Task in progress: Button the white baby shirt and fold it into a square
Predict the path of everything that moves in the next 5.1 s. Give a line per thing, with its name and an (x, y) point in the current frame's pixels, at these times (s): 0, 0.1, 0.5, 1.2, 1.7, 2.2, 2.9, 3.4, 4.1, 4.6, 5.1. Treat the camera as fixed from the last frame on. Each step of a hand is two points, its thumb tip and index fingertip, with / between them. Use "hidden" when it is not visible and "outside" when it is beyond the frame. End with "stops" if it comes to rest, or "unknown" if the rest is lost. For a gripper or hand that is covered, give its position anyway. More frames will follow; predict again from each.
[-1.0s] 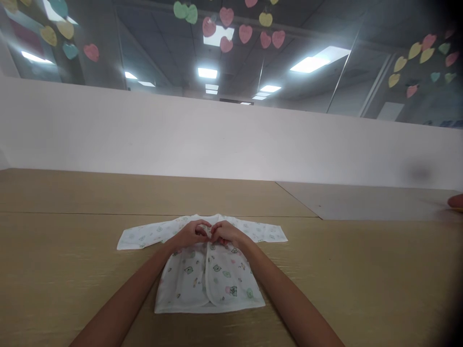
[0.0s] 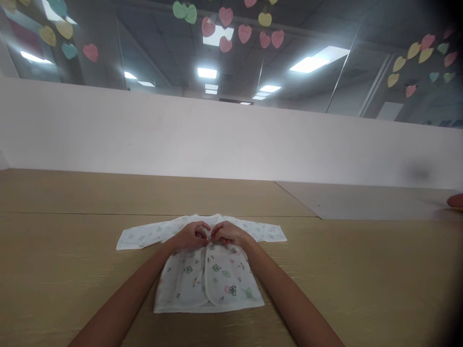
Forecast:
white patterned baby shirt: (208, 257) (208, 257) (208, 258) (208, 261) (208, 261) (207, 262) (208, 261) (208, 260) (207, 257) (208, 256) (208, 219)
left hand: (207, 243)/(211, 232) (205, 244)/(211, 234) (201, 254)/(201, 251) (205, 260)/(208, 262) (206, 261)/(207, 261) (208, 260)/(213, 252) (206, 262)/(210, 249) (204, 264)/(203, 250) (157, 229)/(162, 226) (150, 229)/(152, 229) (156, 192)/(152, 192)
right hand: (213, 240)/(212, 238) (213, 241)/(212, 240) (209, 253)/(214, 257) (215, 263)/(221, 261) (215, 260)/(220, 259) (212, 262)/(218, 258) (214, 261)/(213, 260) (211, 263)/(221, 255) (253, 228)/(249, 224) (262, 229)/(264, 228) (264, 194)/(267, 197)

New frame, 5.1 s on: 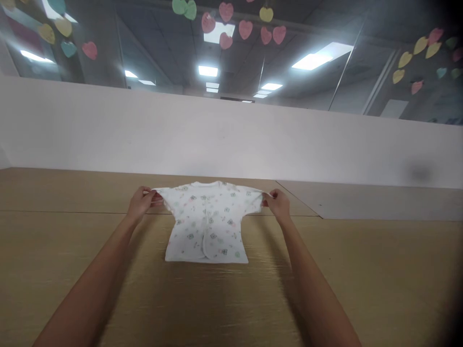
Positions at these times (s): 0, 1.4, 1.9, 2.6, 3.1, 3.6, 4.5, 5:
white patterned baby shirt: (208, 219) (205, 238) (209, 240) (208, 240) (203, 241) (206, 241) (210, 241) (210, 240)
left hand: (156, 191)/(152, 192) (136, 228)/(122, 235) (134, 237)/(129, 238) (143, 217)/(138, 218) (144, 215)/(141, 214) (199, 213)/(199, 207) (178, 249)/(178, 240) (181, 244)/(184, 240)
right hand: (264, 194)/(267, 197) (278, 230)/(280, 230) (282, 232)/(285, 228) (260, 213)/(260, 208) (196, 237)/(198, 225) (217, 200)/(216, 198) (241, 250)/(248, 247) (243, 246)/(237, 246)

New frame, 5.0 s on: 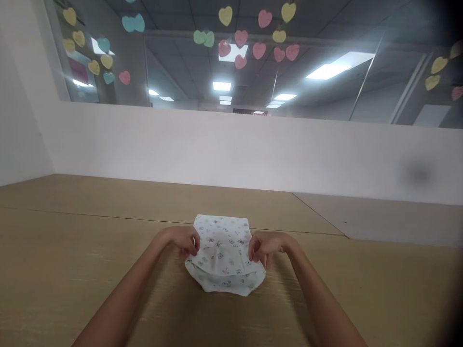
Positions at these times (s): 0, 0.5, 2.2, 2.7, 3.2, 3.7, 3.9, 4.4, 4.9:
white patterned baby shirt: (223, 254) (225, 242) (220, 240) (220, 244) (223, 248) (223, 250) (223, 250) (223, 251) (223, 247)
left hand: (193, 254)/(196, 251) (196, 236)/(203, 232) (192, 224)/(195, 221) (193, 229)/(195, 226) (195, 229)/(195, 229) (195, 229)/(195, 231) (195, 230)/(196, 231) (198, 232)/(198, 231) (201, 220)/(200, 222)

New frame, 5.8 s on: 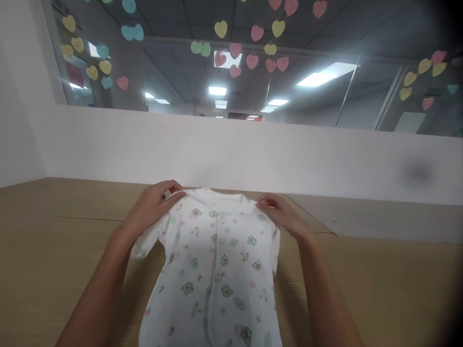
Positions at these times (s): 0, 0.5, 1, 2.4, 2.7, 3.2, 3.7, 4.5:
white patterned baby shirt: (215, 272) (210, 252) (208, 257) (210, 262) stops
left hand: (184, 192)/(181, 196) (186, 212)/(184, 214) (166, 229)/(162, 228) (209, 234)/(210, 235) (210, 233)/(211, 236) (212, 230)/(213, 233) (213, 230)/(214, 233) (207, 246)/(211, 237)
right hand: (258, 203)/(258, 207) (242, 225)/(254, 228) unknown

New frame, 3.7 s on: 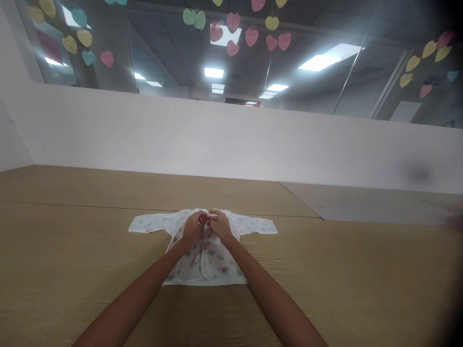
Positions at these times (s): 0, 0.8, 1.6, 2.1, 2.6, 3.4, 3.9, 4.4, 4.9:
left hand: (208, 215)/(208, 218) (202, 231)/(205, 222) (207, 227)/(206, 223) (201, 245)/(207, 232) (204, 244)/(208, 230) (199, 217)/(203, 214) (205, 219)/(207, 216) stops
right hand: (211, 221)/(207, 212) (210, 232)/(206, 230) (210, 235)/(207, 235) (209, 245)/(204, 243) (211, 248)/(206, 236) (203, 221)/(204, 219) (211, 219)/(207, 220) stops

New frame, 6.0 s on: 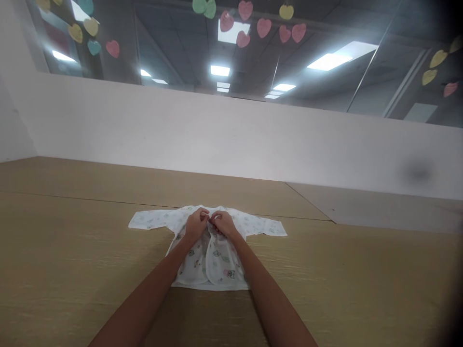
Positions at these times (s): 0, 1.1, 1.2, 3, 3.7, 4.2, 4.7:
left hand: (205, 217)/(209, 213) (204, 220)/(204, 224) (204, 221)/(204, 225) (207, 226)/(209, 229) (211, 226)/(211, 229) (209, 230)/(208, 227) (205, 244)/(209, 243)
right hand: (212, 220)/(210, 221) (209, 221)/(216, 227) (209, 222)/(216, 228) (217, 231)/(214, 232) (213, 231)/(216, 229) (214, 229)/(216, 229) (209, 247)/(215, 247)

